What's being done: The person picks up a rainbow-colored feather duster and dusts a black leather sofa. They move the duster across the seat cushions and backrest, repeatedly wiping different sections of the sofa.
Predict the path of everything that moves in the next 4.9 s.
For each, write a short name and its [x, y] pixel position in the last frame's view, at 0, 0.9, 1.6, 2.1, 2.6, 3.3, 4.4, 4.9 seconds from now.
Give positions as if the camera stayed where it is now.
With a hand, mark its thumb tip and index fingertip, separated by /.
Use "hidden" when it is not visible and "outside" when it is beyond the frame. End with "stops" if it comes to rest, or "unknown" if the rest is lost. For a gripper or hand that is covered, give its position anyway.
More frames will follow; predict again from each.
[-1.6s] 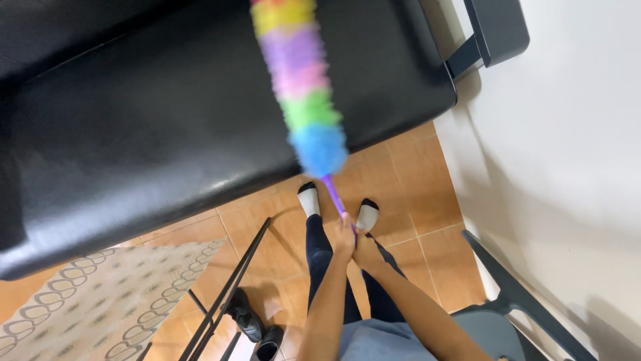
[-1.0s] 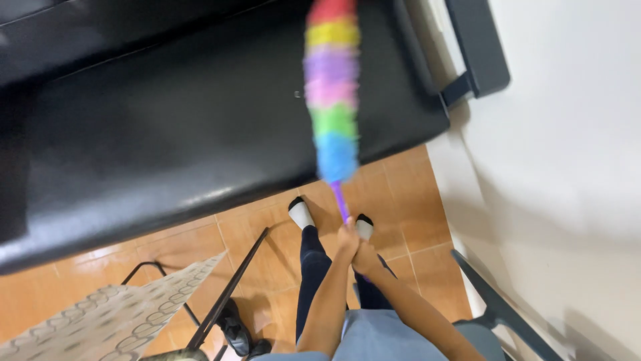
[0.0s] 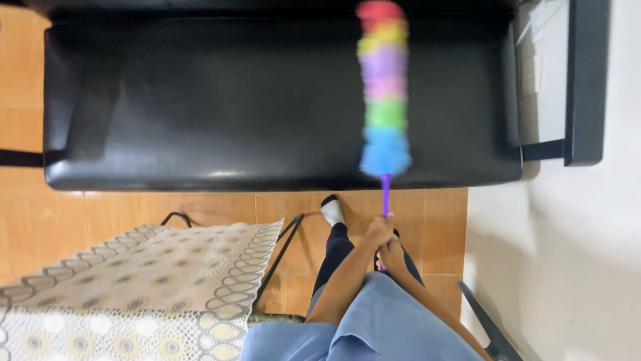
rainbow feather duster: [386, 113] [276, 134] [300, 118] [272, 101] [190, 184] [219, 78] [129, 151] [139, 166]
left hand: [385, 208]/[381, 219] [352, 193]/[365, 202] [382, 177]/[393, 184] [333, 172]/[346, 179] [279, 183]/[295, 184] [290, 139]/[304, 147] [226, 153]/[241, 150] [234, 170]/[248, 167]
right hand: [375, 235]/[373, 243] [367, 212]/[365, 206] [398, 197]/[394, 193] [342, 194]/[340, 189] [291, 189]/[291, 185] [308, 166]/[308, 160] [240, 159]/[240, 153] [258, 176]/[260, 170]

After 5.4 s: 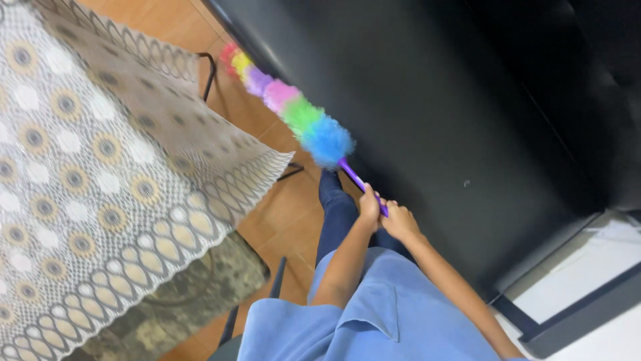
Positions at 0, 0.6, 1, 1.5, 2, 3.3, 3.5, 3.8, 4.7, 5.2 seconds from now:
rainbow feather duster: [302, 115] [399, 128] [445, 175] [411, 155] [388, 145] [455, 264] [418, 202] [410, 189] [425, 205] [385, 118]
left hand: [365, 183]/[377, 194] [401, 223]/[403, 239] [388, 246]/[383, 252] [368, 245]/[368, 238] [342, 228]/[339, 239] [372, 299]/[368, 294] [355, 268]/[352, 272] [369, 267]/[364, 271] [372, 279]/[367, 282] [353, 209]/[350, 212]
right hand: [381, 212]/[384, 209] [393, 263]/[394, 254] [371, 263]/[366, 265] [347, 262]/[347, 259] [328, 258]/[326, 254] [351, 313]/[351, 309] [344, 297]/[348, 290] [356, 301]/[356, 298] [354, 309]/[355, 303] [343, 243]/[344, 235]

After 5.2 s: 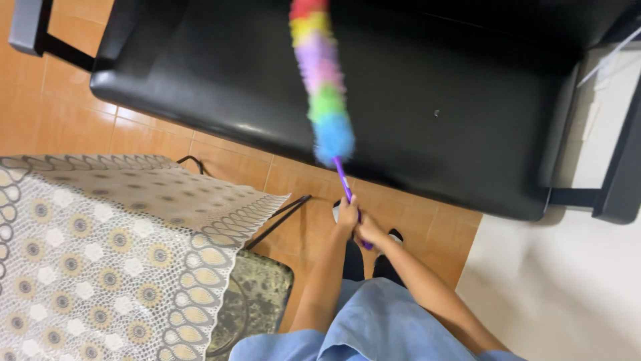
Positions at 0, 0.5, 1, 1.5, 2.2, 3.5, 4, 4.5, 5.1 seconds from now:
rainbow feather duster: [327, 104] [383, 100] [280, 71] [277, 42] [202, 22] [462, 137] [328, 88] [528, 126] [369, 87]
left hand: [357, 196]/[357, 200] [371, 188]/[369, 192] [336, 154]/[338, 161] [328, 123]/[332, 130] [273, 95]/[278, 101] [412, 218]/[405, 223] [368, 178]/[368, 185] [467, 218]/[464, 226] [396, 174]/[404, 192]
right hand: [355, 223]/[354, 217] [351, 208]/[349, 211] [333, 173]/[331, 167] [324, 140]/[324, 134] [271, 107]/[274, 106] [390, 234]/[390, 236] [372, 203]/[369, 201] [440, 237]/[444, 234] [393, 219]/[403, 199]

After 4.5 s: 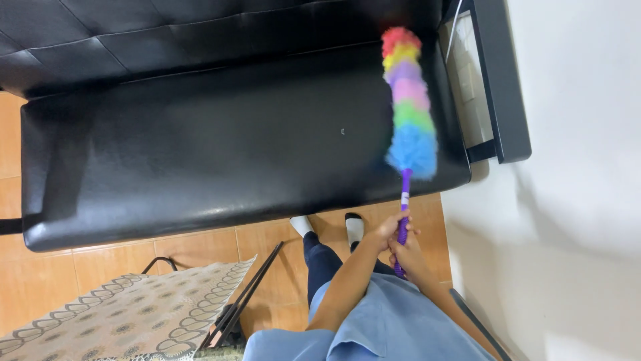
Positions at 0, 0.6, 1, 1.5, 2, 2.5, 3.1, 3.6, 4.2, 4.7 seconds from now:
rainbow feather duster: [413, 118] [273, 141] [325, 126] [342, 137] [321, 150] [393, 135] [245, 161] [427, 148] [312, 142] [174, 188]
left hand: [406, 211]/[407, 220] [333, 200]/[345, 214] [349, 207]/[363, 225] [374, 215]/[384, 234] [353, 225]/[366, 241] [385, 222]/[389, 244] [313, 217]/[325, 228] [402, 243]/[403, 256] [354, 232]/[357, 238] [272, 217]/[285, 218]
right hand: [389, 240]/[392, 234] [345, 241]/[346, 221] [354, 252]/[356, 247] [374, 250]/[379, 238] [363, 259]/[361, 247] [370, 260]/[378, 242] [326, 254]/[324, 250] [383, 267]/[391, 256] [350, 263]/[350, 256] [282, 239]/[277, 229]

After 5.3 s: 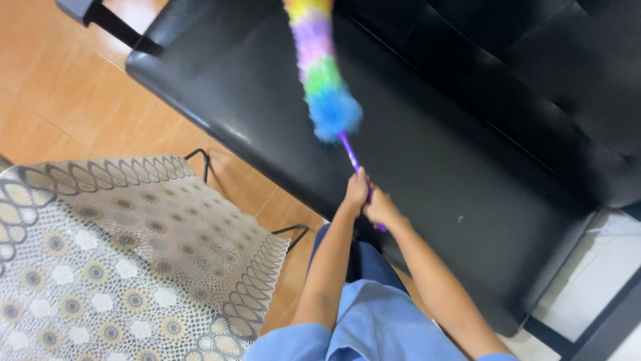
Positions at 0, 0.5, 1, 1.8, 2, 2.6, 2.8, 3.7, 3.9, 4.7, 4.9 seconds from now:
rainbow feather duster: [322, 78] [322, 48] [295, 66] [448, 209] [412, 180] [507, 244] [523, 287] [430, 218] [320, 156] [319, 72] [336, 103]
left hand: [363, 169]/[371, 181] [357, 142]/[367, 153] [348, 156]/[354, 170] [403, 287]/[393, 295] [371, 261]/[366, 273] [450, 316]/[438, 324] [438, 320]/[423, 324] [380, 295]/[375, 299] [350, 246]/[357, 254] [363, 165]/[371, 177] [381, 194]/[388, 206]
right hand: [363, 204]/[366, 195] [358, 176]/[361, 160] [347, 189]/[350, 177] [382, 304]/[374, 304] [352, 293]/[355, 288] [429, 342]/[428, 343] [416, 341]/[413, 341] [355, 313]/[360, 303] [360, 262]/[349, 260] [361, 204]/[363, 189] [381, 232]/[379, 220]

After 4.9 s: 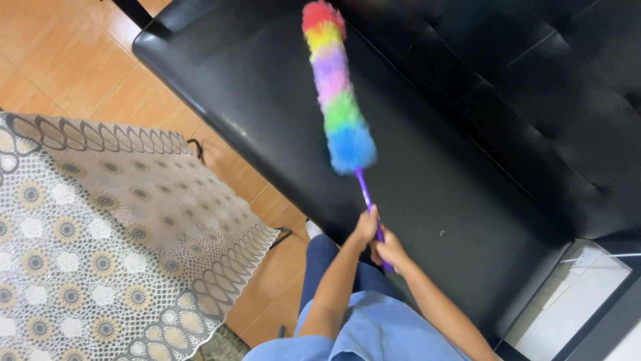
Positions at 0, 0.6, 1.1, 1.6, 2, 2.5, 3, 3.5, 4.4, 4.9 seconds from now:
rainbow feather duster: [342, 112] [292, 37] [245, 95] [227, 111] [296, 89] [270, 44] [294, 73] [442, 230] [491, 305] [502, 297]
left hand: [374, 205]/[380, 218] [333, 120]/[342, 134] [295, 173]/[305, 181] [305, 167]/[318, 175] [323, 178]/[330, 190] [312, 138]/[316, 152] [318, 163]/[321, 177] [399, 314]/[387, 316] [401, 332]/[387, 338] [436, 360]/outside
right hand: [371, 240]/[370, 228] [329, 146]/[336, 134] [303, 200]/[307, 186] [317, 191]/[322, 180] [319, 211]/[327, 201] [306, 164]/[310, 155] [312, 193]/[320, 183] [375, 333]/[375, 329] [375, 343]/[373, 343] outside

